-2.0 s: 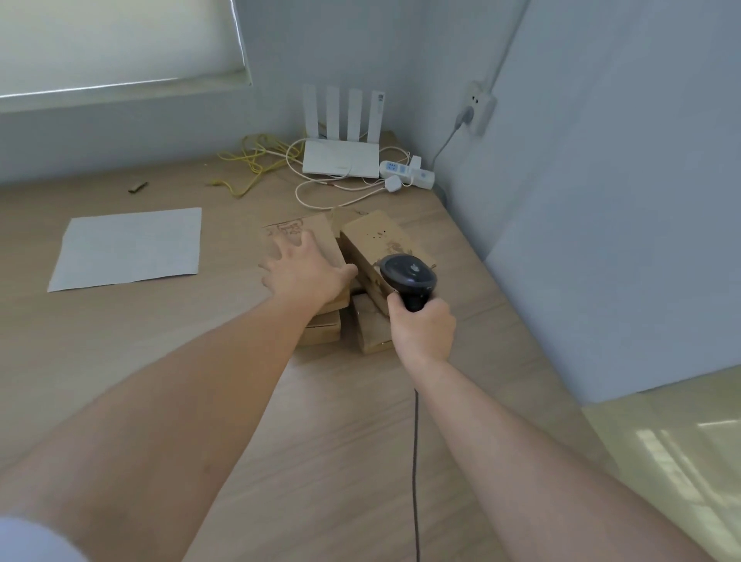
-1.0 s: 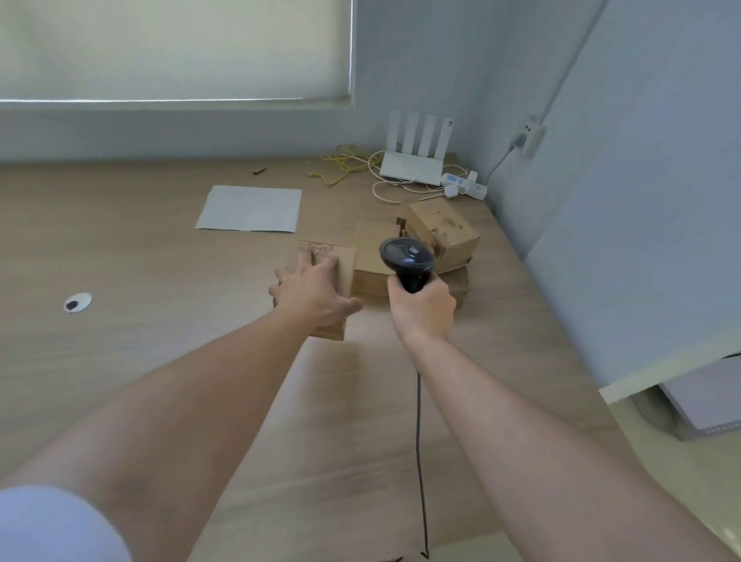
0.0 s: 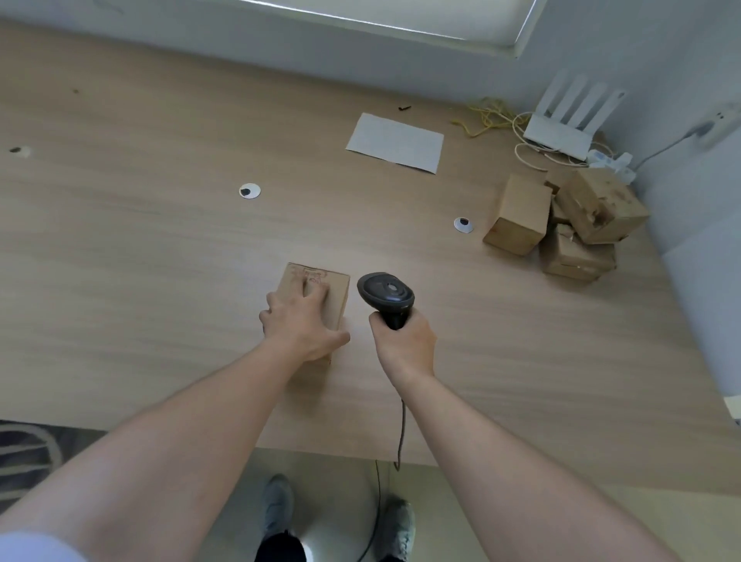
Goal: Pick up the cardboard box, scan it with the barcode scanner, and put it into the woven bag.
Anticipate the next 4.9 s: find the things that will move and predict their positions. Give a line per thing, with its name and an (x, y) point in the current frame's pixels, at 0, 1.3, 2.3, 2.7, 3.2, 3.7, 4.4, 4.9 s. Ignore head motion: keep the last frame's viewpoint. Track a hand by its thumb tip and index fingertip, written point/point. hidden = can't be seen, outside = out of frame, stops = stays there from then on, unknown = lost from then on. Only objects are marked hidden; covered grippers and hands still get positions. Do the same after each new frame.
black barcode scanner: (387, 295) (343, 302) (342, 310) (339, 312) (330, 313) (309, 303) (320, 307) (331, 299)
cardboard box with white label: (311, 304) (272, 311) (243, 311) (269, 313) (272, 320) (264, 294) (267, 294) (270, 305)
left hand: (347, 333)/(325, 292) (310, 330)/(274, 292) (259, 343)/(232, 305) (247, 317)/(255, 294) (252, 344)/(256, 292) (249, 314)/(235, 286) (250, 309)/(240, 277) (253, 329)/(247, 312)
right hand: (378, 315)/(384, 325) (333, 320)/(335, 326) (331, 329)/(335, 338) (330, 336)/(334, 345) (322, 335)/(327, 342) (306, 324)/(311, 336) (323, 333)/(334, 344) (319, 322)/(326, 331)

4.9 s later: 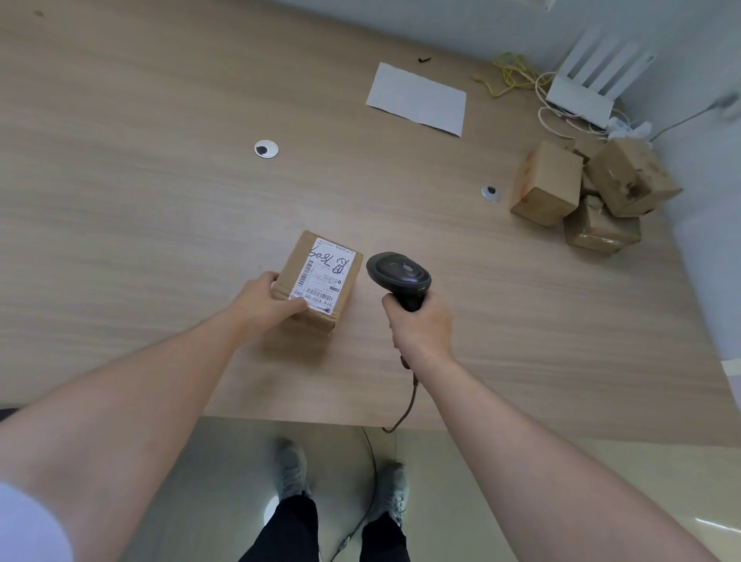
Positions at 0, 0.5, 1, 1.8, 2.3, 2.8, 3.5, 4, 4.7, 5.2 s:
black barcode scanner: (401, 276) (406, 266) (394, 258) outside hidden hidden hidden outside hidden hidden
cardboard box with white label: (317, 279) (327, 275) (295, 284) outside hidden hidden hidden hidden hidden hidden
left hand: (306, 305)/(290, 286) (353, 302)/(332, 249) (336, 304)/(304, 254) outside unknown
right hand: (389, 299)/(395, 309) (394, 284)/(400, 293) (384, 283)/(392, 295) outside outside unknown

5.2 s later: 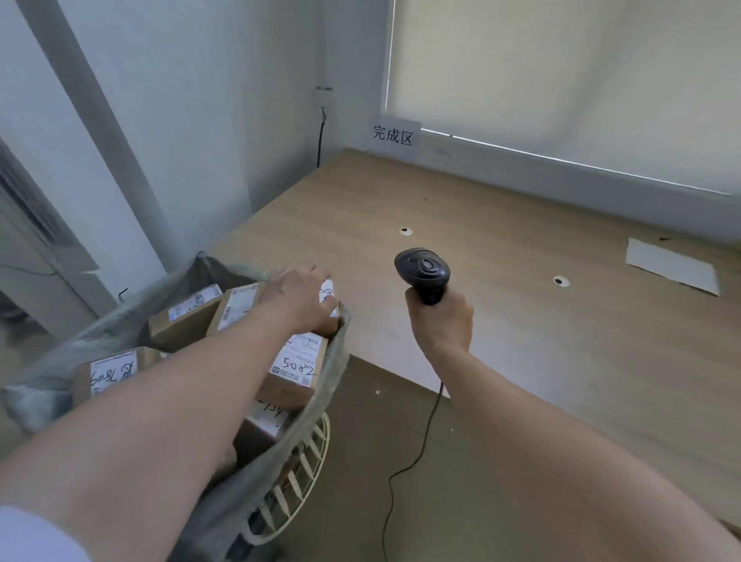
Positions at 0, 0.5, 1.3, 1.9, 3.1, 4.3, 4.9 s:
black barcode scanner: (424, 271) (666, 297) outside outside outside outside outside
long cardboard box with red-printed tape: hidden outside outside outside outside outside (654, 365)
left hand: (332, 295)/(326, 276) (556, 292)/(548, 269) outside outside outside outside (715, 399)/(678, 363)
right hand: (419, 294)/(424, 306) (649, 314)/(650, 325) outside outside outside outside outside

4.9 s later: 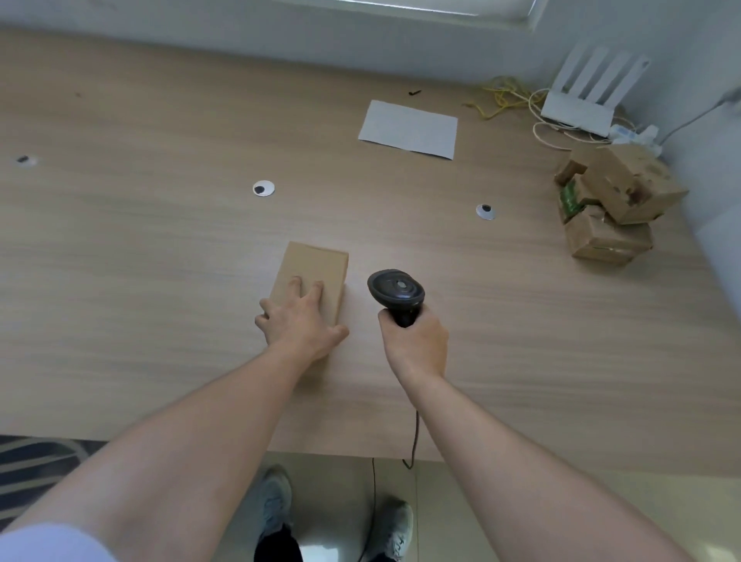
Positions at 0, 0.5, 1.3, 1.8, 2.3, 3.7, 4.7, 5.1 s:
black barcode scanner: (397, 293) (376, 293) (333, 286) (320, 285) (282, 284) (297, 279) (243, 257) (101, 317)
long cardboard box with red-printed tape: (309, 292) (299, 288) (250, 276) (251, 278) (246, 276) (246, 280) (188, 286) (14, 381)
left hand: (343, 329)/(319, 287) (325, 319)/(308, 276) (273, 308)/(243, 272) (230, 306)/(220, 262) (228, 313)/(210, 268) (235, 314)/(222, 303) (227, 304)/(202, 261) (99, 372)/(15, 322)
right hand: (388, 312)/(394, 322) (367, 308)/(372, 317) (327, 306)/(334, 316) (315, 310)/(323, 317) (287, 309)/(296, 316) (290, 304)/(300, 314) (239, 282)/(245, 291) (119, 349)/(133, 359)

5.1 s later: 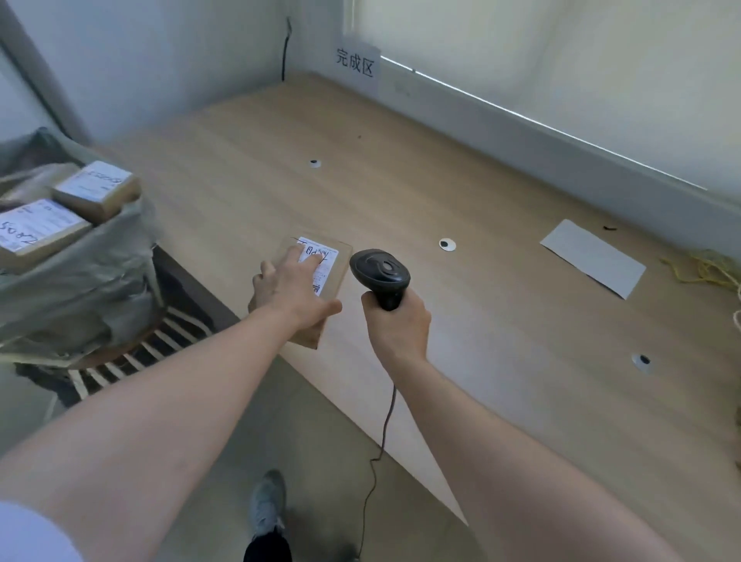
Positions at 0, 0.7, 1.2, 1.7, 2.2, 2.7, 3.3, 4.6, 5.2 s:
black barcode scanner: (381, 275) (143, 274) outside outside outside outside outside outside (263, 463)
long cardboard box with red-printed tape: (308, 284) outside outside outside outside outside outside outside hidden
left hand: (346, 304)/(322, 254) (74, 292)/(40, 230) outside outside outside outside outside outside/(6, 166) (231, 369)/(278, 327)
right hand: (375, 297)/(382, 307) (145, 305)/(150, 316) outside/(6, 258) outside outside outside outside outside (227, 472)/(238, 486)

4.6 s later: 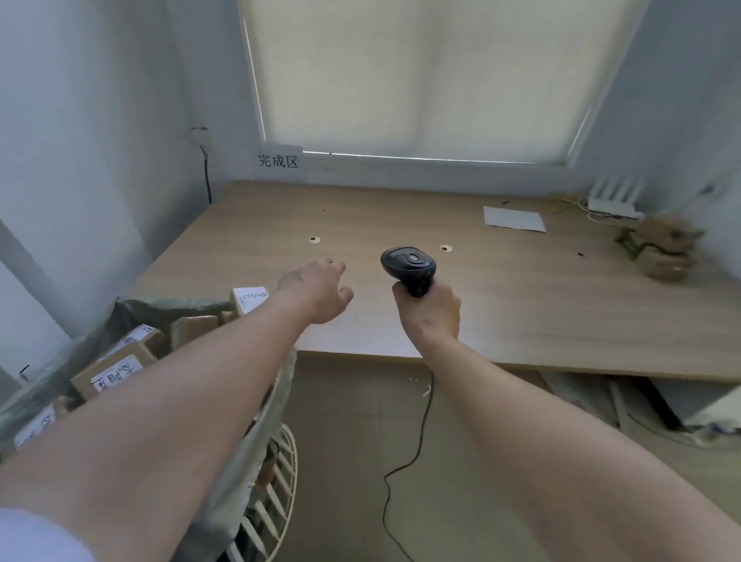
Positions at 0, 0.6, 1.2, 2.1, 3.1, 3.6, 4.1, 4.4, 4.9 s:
black barcode scanner: (410, 267) (658, 255) (733, 234) outside outside outside outside outside outside
scuffed cardboard box: (668, 233) (668, 233) (668, 233) (668, 233) (673, 228) (667, 237) (688, 225) (704, 220) (685, 239)
left hand: (348, 285)/(337, 271) (586, 267)/(568, 255) (676, 241)/(661, 235) (725, 225)/(712, 222) (711, 233)/(698, 226) (695, 244)/(687, 224) (716, 234)/(707, 216) (735, 231)/(725, 211) (728, 247)/(708, 225)
right hand: (405, 287)/(408, 299) (646, 271)/(645, 280) (719, 241)/(718, 249) outside (735, 238)/outside (737, 241)/outside outside outside outside

